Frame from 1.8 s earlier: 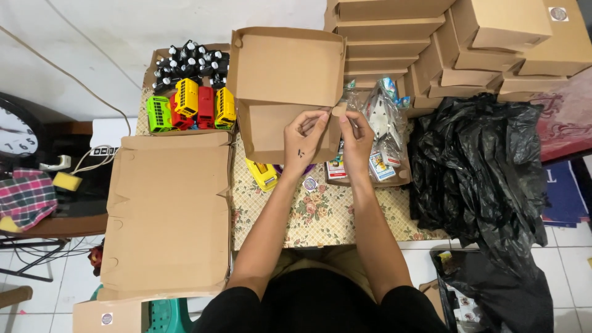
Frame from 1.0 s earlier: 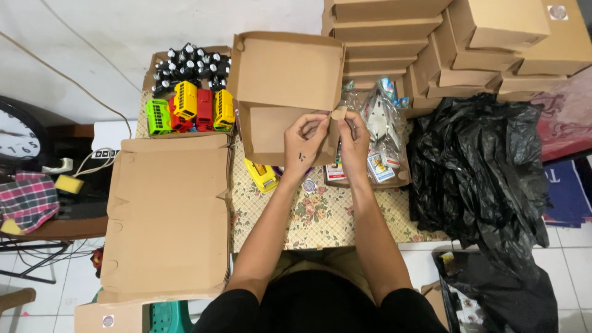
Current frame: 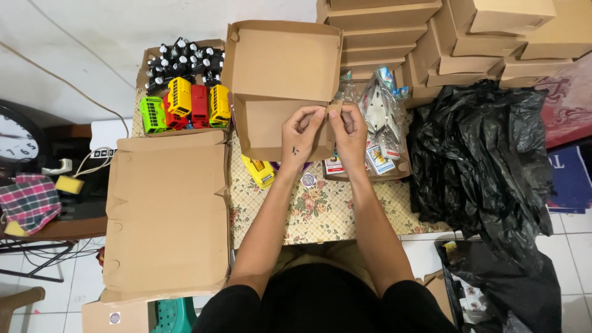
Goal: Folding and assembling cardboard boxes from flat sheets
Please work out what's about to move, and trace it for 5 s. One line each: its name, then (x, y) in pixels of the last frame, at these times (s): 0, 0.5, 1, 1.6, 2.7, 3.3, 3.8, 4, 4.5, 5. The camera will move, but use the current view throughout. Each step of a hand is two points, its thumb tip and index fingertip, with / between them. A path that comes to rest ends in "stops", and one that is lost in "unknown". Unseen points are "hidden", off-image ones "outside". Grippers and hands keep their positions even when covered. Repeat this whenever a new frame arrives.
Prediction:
open brown cardboard box with hinged lid: (282, 93) (281, 93) (280, 95) (281, 95) (278, 97) (278, 99) (281, 97) (285, 93) (288, 92) (319, 92)
left hand: (321, 111)/(323, 106) (325, 115)/(323, 107) (325, 115)/(324, 108) (325, 116)/(324, 108) (325, 117)/(324, 109) (322, 117)/(323, 107) (335, 122)/(325, 114) (327, 120)/(325, 121) (328, 120)/(326, 119) (326, 127)/(330, 119)
right hand: (332, 112)/(332, 111) (339, 112)/(329, 117) (342, 113)/(337, 111) (341, 113)/(335, 113) (338, 115)/(333, 116) (332, 116)/(330, 112) (331, 119)/(329, 114) (333, 117)/(332, 108) (336, 118)/(331, 113) (360, 110)/(358, 105)

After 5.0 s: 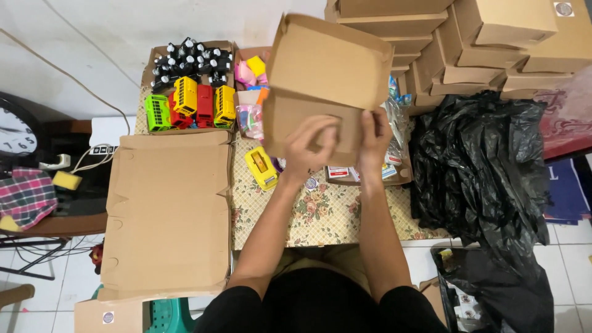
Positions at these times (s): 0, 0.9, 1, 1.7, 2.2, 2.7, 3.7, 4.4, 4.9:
open brown cardboard box with hinged lid: (326, 93) (352, 93) (361, 96) (373, 95) (384, 97) (385, 99) (384, 100) stops
left hand: (333, 128)/(337, 120) (302, 107)/(301, 91) (314, 111)/(311, 95) (320, 115)/(323, 99) (325, 114)/(328, 109) (329, 116)/(323, 104) (328, 116)/(321, 106) (327, 114)/(324, 108) (328, 115)/(325, 108)
right hand: (366, 113)/(364, 107) (369, 111)/(370, 106) (334, 117)/(336, 114) (327, 113)/(329, 106) (338, 115)/(339, 106) (340, 115)/(338, 107) (340, 117)/(340, 109) (338, 118)/(338, 106) (335, 118)/(336, 106)

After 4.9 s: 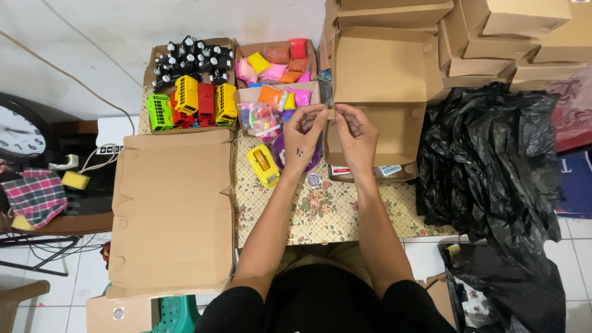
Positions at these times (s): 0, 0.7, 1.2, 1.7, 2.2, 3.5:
open brown cardboard box with hinged lid: (382, 99) (375, 98) (370, 103) (362, 107) (356, 102) (335, 120)
left hand: (328, 113)/(325, 106) (323, 108)/(320, 102) (319, 107)/(321, 98) (311, 112)/(312, 102) (306, 106)/(313, 109) (298, 130)/(274, 93)
right hand: (336, 116)/(336, 104) (331, 113)/(332, 102) (326, 116)/(328, 103) (316, 118)/(315, 116) (309, 122)/(312, 129) (381, 133)/(381, 127)

